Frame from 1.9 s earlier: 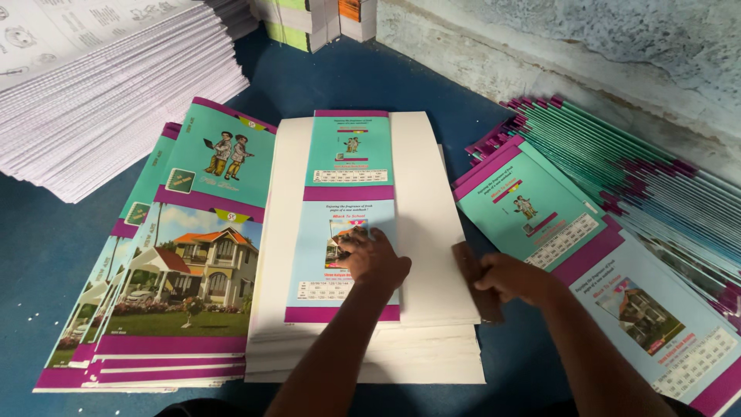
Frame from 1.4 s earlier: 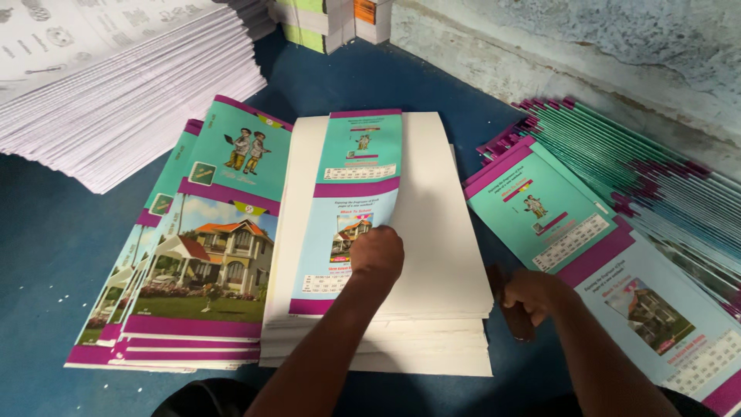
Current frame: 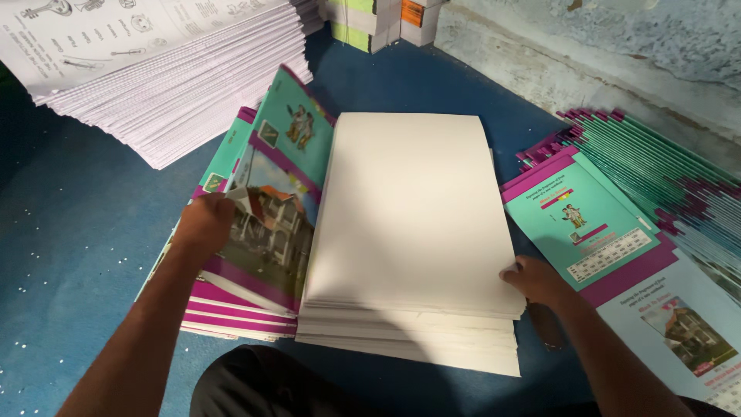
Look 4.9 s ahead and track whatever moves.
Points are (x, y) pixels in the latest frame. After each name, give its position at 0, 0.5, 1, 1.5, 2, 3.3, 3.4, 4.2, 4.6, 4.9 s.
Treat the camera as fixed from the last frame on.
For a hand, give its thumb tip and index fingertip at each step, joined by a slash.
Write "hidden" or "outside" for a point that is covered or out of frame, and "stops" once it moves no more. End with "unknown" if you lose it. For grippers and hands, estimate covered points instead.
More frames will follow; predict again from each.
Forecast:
teal and purple notebook cover sheet: (411, 208) (411, 208) (413, 209) (416, 208) (423, 205) (423, 218) (424, 218) (436, 193) (428, 191) (425, 195)
left hand: (224, 201)/(226, 209) (218, 231)/(213, 225) (317, 248)/(306, 229) (338, 257)/(317, 233) (316, 243)/(311, 248) (354, 267)/(346, 250) (355, 270)/(347, 253) (389, 250)/(384, 253) (389, 256)/(391, 261) (382, 253)/(383, 261)
right hand: (501, 273)/(511, 270) (496, 265)/(518, 258) (493, 267)/(521, 253) (507, 251)/(511, 246) (522, 243)/(522, 235) (485, 241)/(506, 224) (480, 237)/(506, 217) (434, 263)/(417, 239) (426, 249)/(414, 228) (438, 225)/(456, 192)

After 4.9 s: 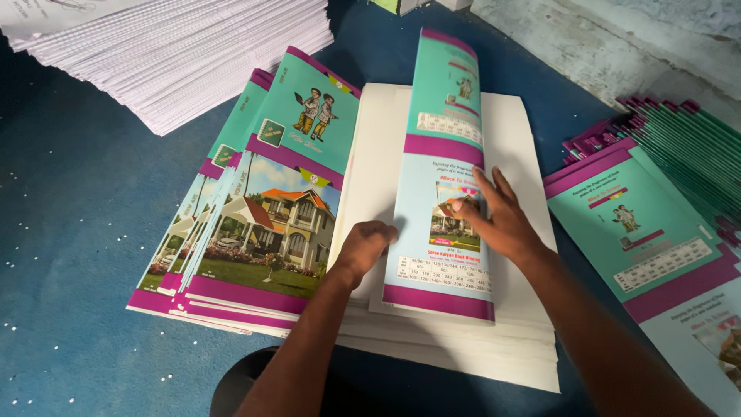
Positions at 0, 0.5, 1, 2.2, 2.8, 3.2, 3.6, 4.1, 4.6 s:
teal and purple notebook cover sheet: (443, 174) (437, 183) (435, 188) (428, 193) (426, 191) (421, 189) stops
brown wooden creasing block: (575, 312) (575, 312) (575, 312) (575, 312) (575, 312) (575, 312) (573, 316) (571, 238) (488, 242)
left hand: (395, 234)/(396, 241) (389, 250)/(372, 223) (379, 247)/(375, 229) (405, 252)/(398, 236) (404, 268)/(419, 227) (399, 263)/(417, 229) stops
right hand: (458, 208)/(478, 173) (442, 217)/(465, 180) (438, 218)/(460, 182) (426, 231)/(444, 196) (466, 224)/(467, 205) (542, 250)/(543, 237) (550, 317)/(561, 307) (545, 247)/(548, 230) (477, 253)/(454, 226)

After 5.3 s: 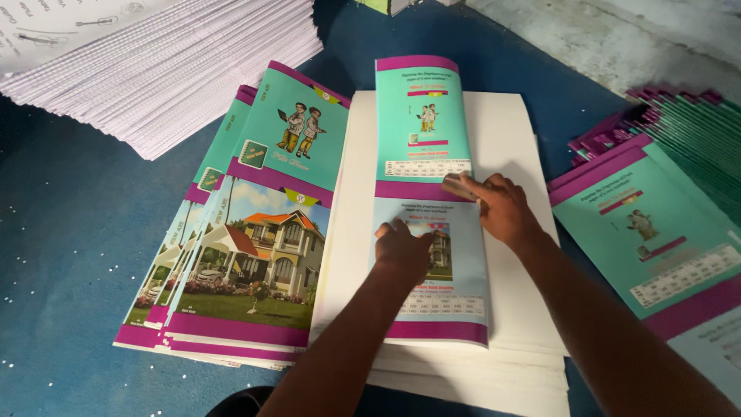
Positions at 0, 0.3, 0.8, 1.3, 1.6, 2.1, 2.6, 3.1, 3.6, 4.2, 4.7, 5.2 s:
teal and purple notebook cover sheet: (425, 200) (428, 207) (431, 220) (432, 224) (433, 226) (431, 219) (427, 207) (424, 195) (422, 192) (420, 191) (420, 191) (416, 186)
brown wooden creasing block: (470, 191) (467, 171) (470, 143) (472, 120) (473, 115) (473, 136) (475, 178) (478, 216) (487, 279) (498, 313) (501, 324) (523, 303)
left hand: (420, 268)/(433, 235) (422, 277)/(433, 242) (423, 291)/(432, 255) (424, 310)/(429, 268) (425, 316)/(430, 273) (421, 290)/(435, 256) (425, 271)/(424, 237) (405, 271)/(420, 221) (402, 267)/(419, 220) (397, 266)/(414, 221) (396, 264)/(414, 218) (420, 248)/(417, 219)
right hand: (483, 205)/(463, 176) (482, 187)/(465, 156) (482, 163)/(475, 128) (483, 141)/(477, 105) (486, 129)/(466, 103) (483, 155)/(476, 124) (478, 190)/(464, 162) (481, 225)/(460, 199) (486, 275)/(457, 254) (494, 299)/(459, 286) (495, 305)/(458, 297) (513, 298)/(493, 282)

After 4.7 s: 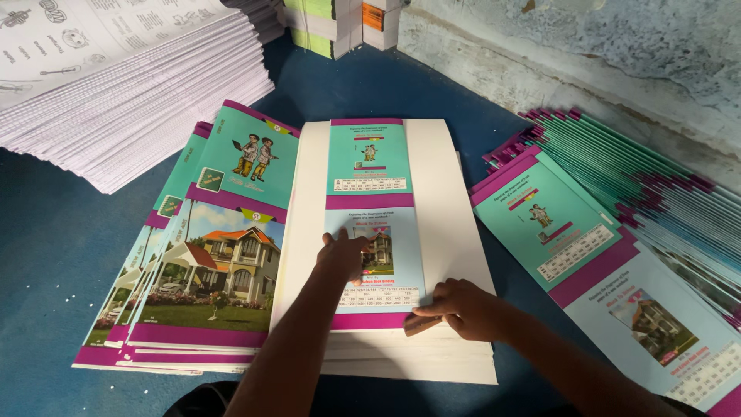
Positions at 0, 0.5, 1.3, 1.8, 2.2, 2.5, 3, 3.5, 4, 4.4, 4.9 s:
teal and purple notebook cover sheet: (372, 215) (368, 212) (346, 208) (324, 198) (299, 178) (261, 182) (234, 206) (231, 213) stops
teal and purple notebook cover sheet: (434, 218) (434, 218) (434, 218) (434, 218) (434, 218) (434, 218) (434, 218) (373, 219) (376, 221) (377, 218) (382, 225)
brown wooden creasing block: (431, 320) (454, 304) (514, 308) (515, 315) stops
left hand: (354, 287)/(369, 242) (377, 269)/(372, 243) (389, 264)/(365, 238) (344, 236)/(336, 225) (289, 197)/(279, 197) (233, 196)/(230, 196) (184, 237)/(174, 239) (215, 239)/(206, 241) (306, 259)/(289, 241) (290, 246)/(281, 251) (321, 268)/(313, 252)
right hand: (445, 314)/(412, 311) (462, 307)/(445, 294) (512, 293)/(511, 277) (481, 264)/(482, 241) (465, 264)/(470, 257) (467, 265)/(469, 256) (470, 266)/(477, 256) (466, 263)/(483, 251) (478, 250)/(488, 238) (497, 239)/(501, 226) (498, 238)/(499, 225)

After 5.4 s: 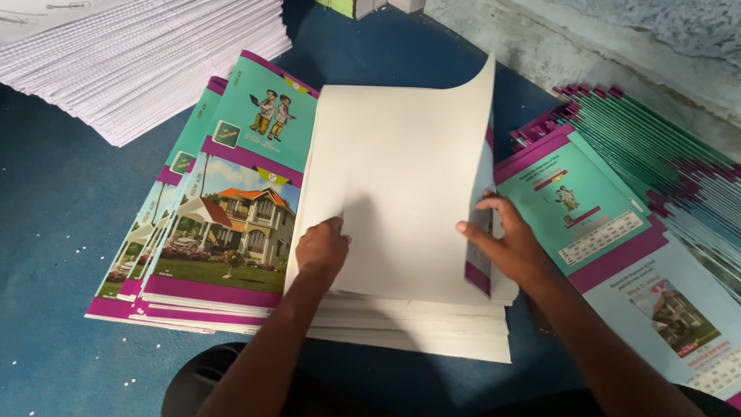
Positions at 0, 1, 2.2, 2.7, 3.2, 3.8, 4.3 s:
teal and purple notebook cover sheet: (408, 192) (411, 166) (403, 182) stops
left hand: (347, 239)/(340, 226) (367, 223)/(374, 203) (356, 228)/(353, 222) (355, 229)/(352, 221) (352, 232)/(348, 222) (374, 235)/(366, 221) (387, 248)/(374, 221)
right hand: (462, 228)/(478, 207) (411, 214)/(417, 184) (403, 213)/(425, 170) (401, 217)/(423, 174) (401, 219)/(422, 177) (398, 226)/(419, 188) (473, 219)/(469, 205)

